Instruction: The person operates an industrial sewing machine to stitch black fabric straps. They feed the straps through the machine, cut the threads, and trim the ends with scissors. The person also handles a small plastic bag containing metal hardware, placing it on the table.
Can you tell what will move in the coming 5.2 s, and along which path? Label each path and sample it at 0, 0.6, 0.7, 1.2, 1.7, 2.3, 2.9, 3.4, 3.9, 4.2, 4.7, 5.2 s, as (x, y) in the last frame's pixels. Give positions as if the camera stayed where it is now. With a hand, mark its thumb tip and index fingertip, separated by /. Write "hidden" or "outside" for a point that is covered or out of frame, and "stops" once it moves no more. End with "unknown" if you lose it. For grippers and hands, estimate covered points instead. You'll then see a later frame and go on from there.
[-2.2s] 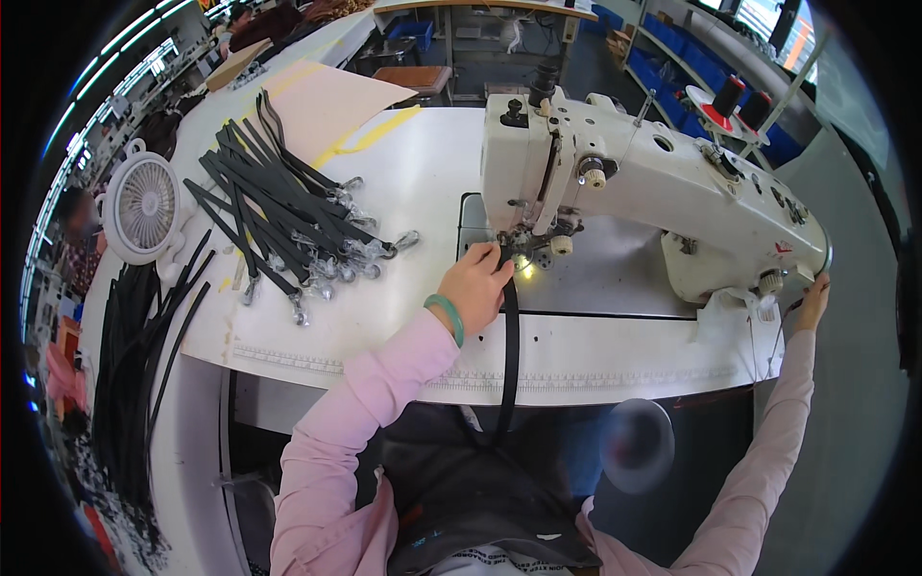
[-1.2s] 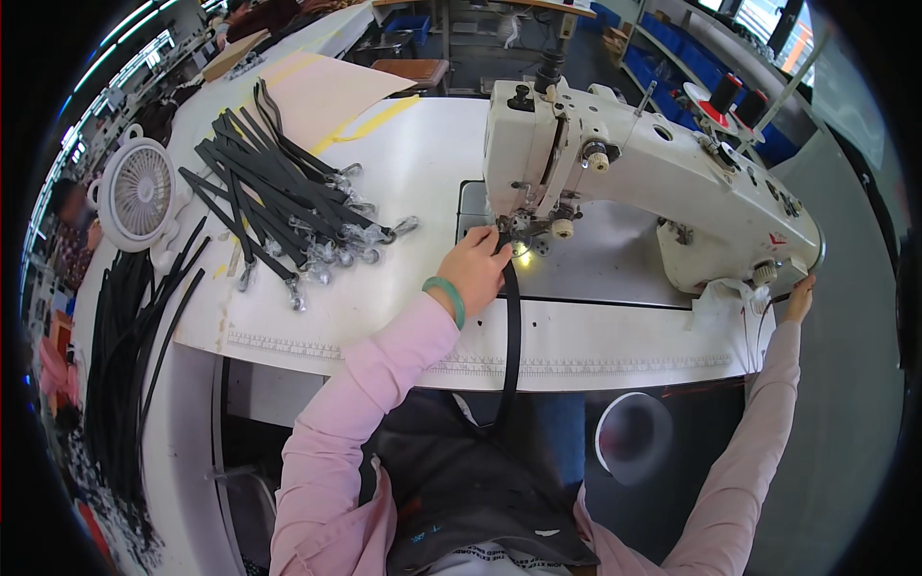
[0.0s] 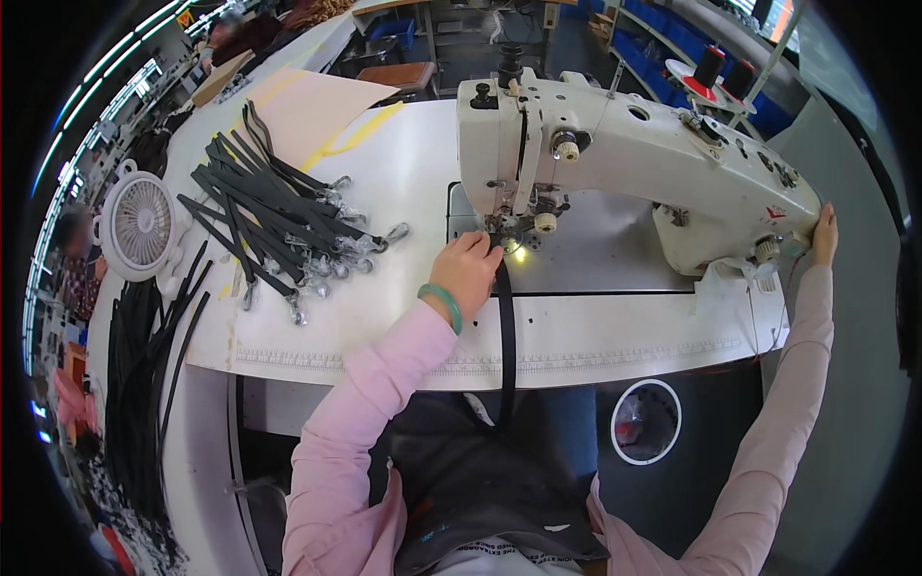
black strap with metal clasp: (509, 343) (508, 342) (504, 343) (510, 340) (506, 341) (510, 342) (504, 320) (500, 291) (505, 300) (504, 323) (511, 342) (503, 305)
black strap with metal clasp: hidden hidden hidden hidden hidden hidden hidden (475, 170) (462, 117) (424, 169) (417, 175) (412, 179)
thread snips: hidden hidden hidden hidden hidden hidden (525, 373) (540, 360) (554, 330) (523, 260) (470, 241) (532, 329)
left hand: (484, 273)/(492, 251) (485, 270)/(494, 246) (482, 271)/(492, 245) (486, 263)/(490, 248) (486, 258)/(489, 246) (485, 274)/(495, 255) (483, 278)/(494, 258) (478, 181)/(467, 167) (473, 149)/(460, 126) (436, 246)/(430, 215) (438, 269)/(432, 222) (436, 264)/(426, 216)
right hand: (825, 203)/(821, 201) (823, 201)/(825, 207) (820, 198)/(821, 203) (818, 228)/(811, 226) (818, 214)/(812, 218) (774, 241)/(763, 237) (511, 366)/(503, 349) (521, 356)/(507, 332) (535, 330)/(526, 305) (528, 283)/(535, 272) (490, 256)/(490, 243) (513, 326)/(500, 314)

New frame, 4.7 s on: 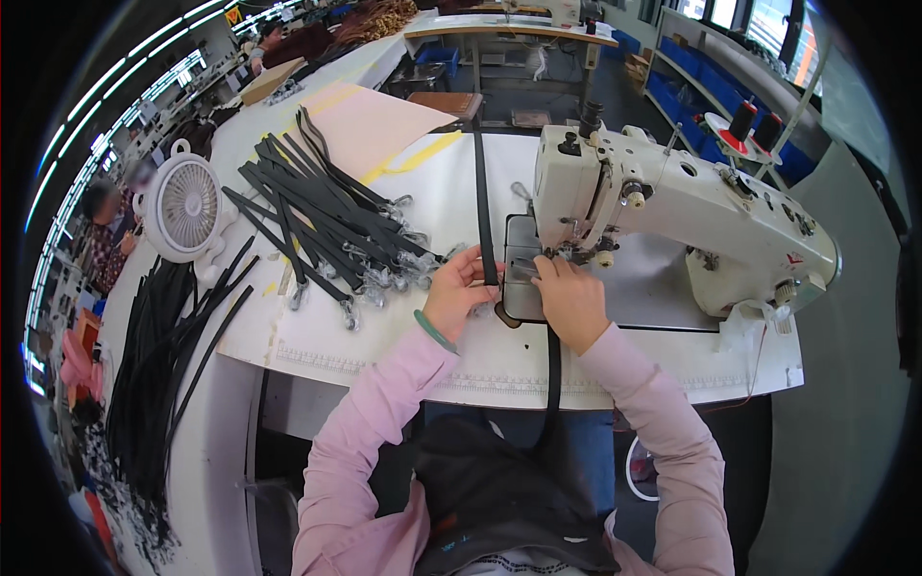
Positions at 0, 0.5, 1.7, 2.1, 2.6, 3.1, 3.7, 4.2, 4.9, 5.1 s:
black strap with metal clasp: (555, 367) (552, 332) (548, 330) (548, 319) (548, 305) (550, 303) (548, 298) (548, 298) (548, 284) (547, 279)
thread snips: (526, 269) (576, 356) (564, 367) (564, 366) (564, 365) (572, 374) stops
left hand: (495, 292)/(492, 248) (493, 287)/(487, 242) (428, 342)/(445, 319) (530, 316)/(545, 289) (532, 316)/(548, 286) (539, 304)/(541, 292) (535, 307)/(542, 291) (540, 317)/(547, 286) stops
right hand: (543, 286)/(545, 274) (558, 353)/(548, 340) (556, 353)/(548, 342) (554, 354)/(549, 345) (554, 354)/(550, 345) (560, 361)/(551, 353) (558, 363)/(551, 353) (559, 361)/(550, 353) (562, 360)/(555, 352) (562, 356)/(556, 347)

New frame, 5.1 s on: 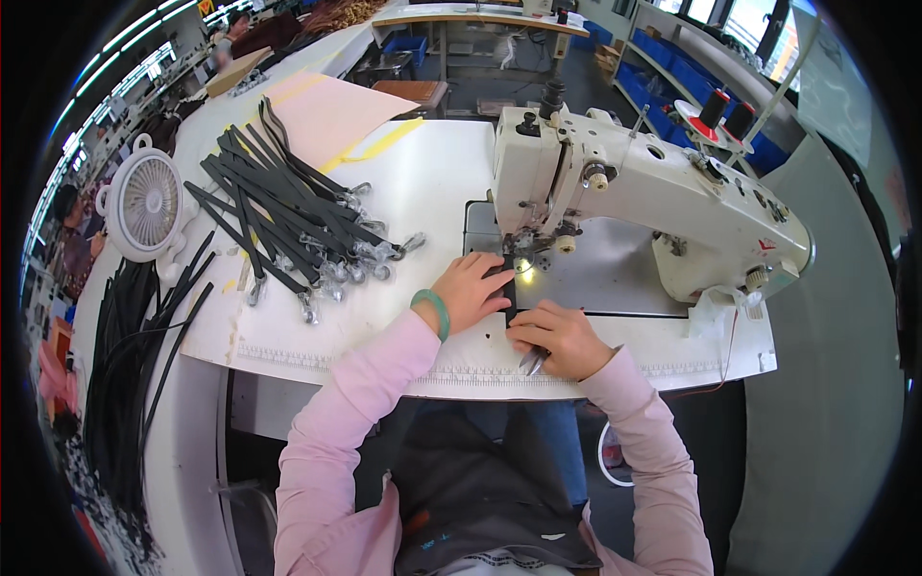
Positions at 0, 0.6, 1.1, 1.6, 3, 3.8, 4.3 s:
black strap with metal clasp: (509, 266) (509, 262) (508, 245) (475, 204) (424, 183) stops
thread snips: (533, 361) (547, 347) (580, 346) hidden (797, 295) (776, 294) (786, 298)
left hand: (503, 304)/(510, 273) (499, 297)/(504, 285) (492, 266)/(495, 262) (493, 239)/(499, 240) (497, 255)/(491, 250) (491, 253)/(485, 249) (487, 250)/(476, 242)
right hand: (526, 345)/(519, 336) (542, 326)/(539, 316) (575, 321)/(574, 312) (819, 231)/(820, 228) (817, 252)/(809, 256) (805, 263)/(798, 259) (808, 256)/(801, 258)

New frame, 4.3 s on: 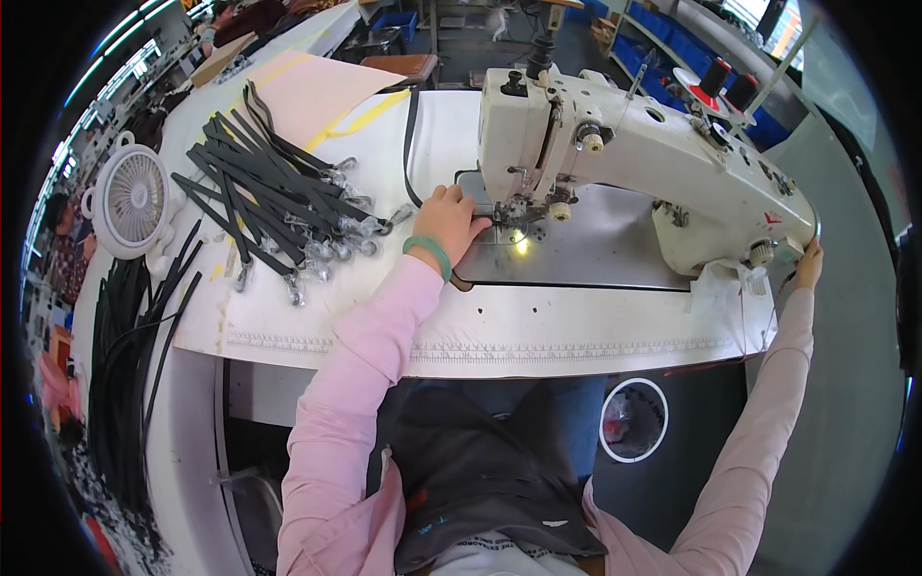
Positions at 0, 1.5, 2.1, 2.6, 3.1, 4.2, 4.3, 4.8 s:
black strap with metal clasp: (408, 151) (458, 328) (516, 417) (517, 360) (514, 323) (514, 269) (514, 269) (508, 276)
thread snips: (791, 276) (546, 319) (530, 332) (530, 348) (533, 348) (559, 306) (573, 283) (533, 336)
left hand: (480, 222)/(468, 214) (516, 359)/(507, 358) (515, 474)/(522, 456) (496, 422)/(480, 411) (486, 305)/(503, 277) (505, 285)/(507, 252) (506, 283)/(508, 251) (497, 285)/(501, 250)
right hand: (814, 235)/(807, 237) (541, 310)/(532, 299) (524, 326)/(512, 312) (528, 341)/(521, 336) (527, 340)/(516, 335) (549, 303)/(546, 301) (562, 278)/(559, 275) (520, 335)/(511, 315)

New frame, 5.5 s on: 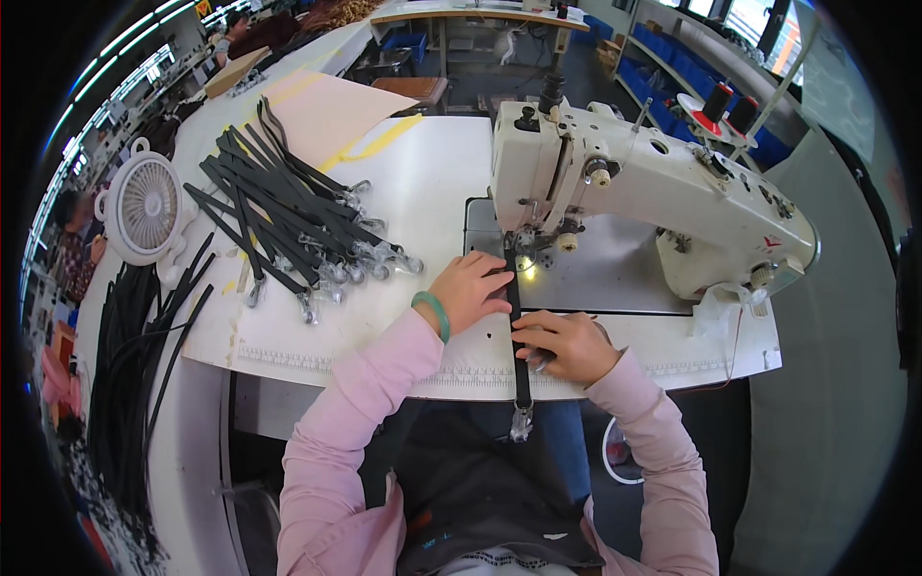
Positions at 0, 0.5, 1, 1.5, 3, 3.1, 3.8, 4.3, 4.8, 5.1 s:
black strap with metal clasp: (514, 300) (513, 286) (512, 273) (510, 263) (514, 252) stops
thread snips: (540, 360) (545, 374) (549, 355) (545, 327) (806, 295) (807, 294) (800, 294) (804, 290) (789, 292) (786, 301)
left hand: (504, 310)/(508, 277) (505, 311)/(508, 277) (504, 305)/(510, 281) (490, 287)/(509, 277) (504, 278)/(511, 265) (505, 277)/(511, 264) stops
right hand: (533, 356)/(521, 339) (550, 366)/(522, 350) (553, 349)/(525, 330) (550, 320)/(531, 299) (824, 241)/(821, 244) (823, 243)/(819, 248) (818, 247)/(812, 253) (827, 246)/(824, 250) (818, 254)/(811, 255) (814, 263)/(804, 261)

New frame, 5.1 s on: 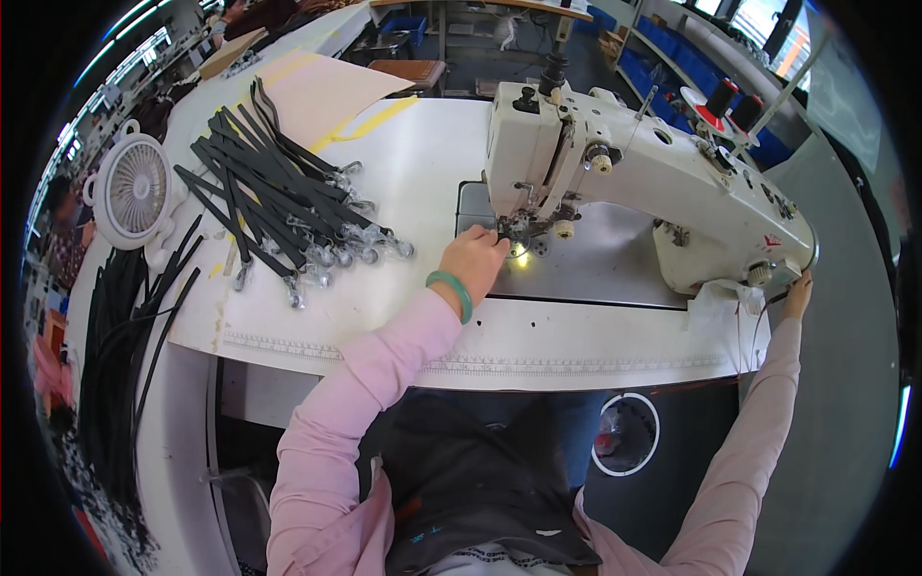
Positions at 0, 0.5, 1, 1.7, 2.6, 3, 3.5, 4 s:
black strap with metal clasp: (503, 232) (501, 234) (501, 234) (496, 234) (502, 233) (490, 223) (473, 148) (471, 145)
sewing machine handwheel: (814, 249) (811, 246) (810, 246) (806, 244) (811, 250) (811, 248) (799, 237) (808, 248)
left hand: (492, 257)/(498, 249) (490, 259)/(494, 251) (488, 260)/(498, 247) (487, 262)/(490, 256) (492, 260)/(496, 251) (479, 249)/(485, 237) (467, 207)/(464, 208) (298, 301)/(303, 294)
right hand: (808, 264)/(798, 261) (812, 246)/(807, 248) (814, 247)/(811, 248) (808, 246)/(801, 250) (799, 277)/(794, 273) (812, 253)/(807, 251) (806, 264)/(799, 259) (767, 297)/(750, 290)

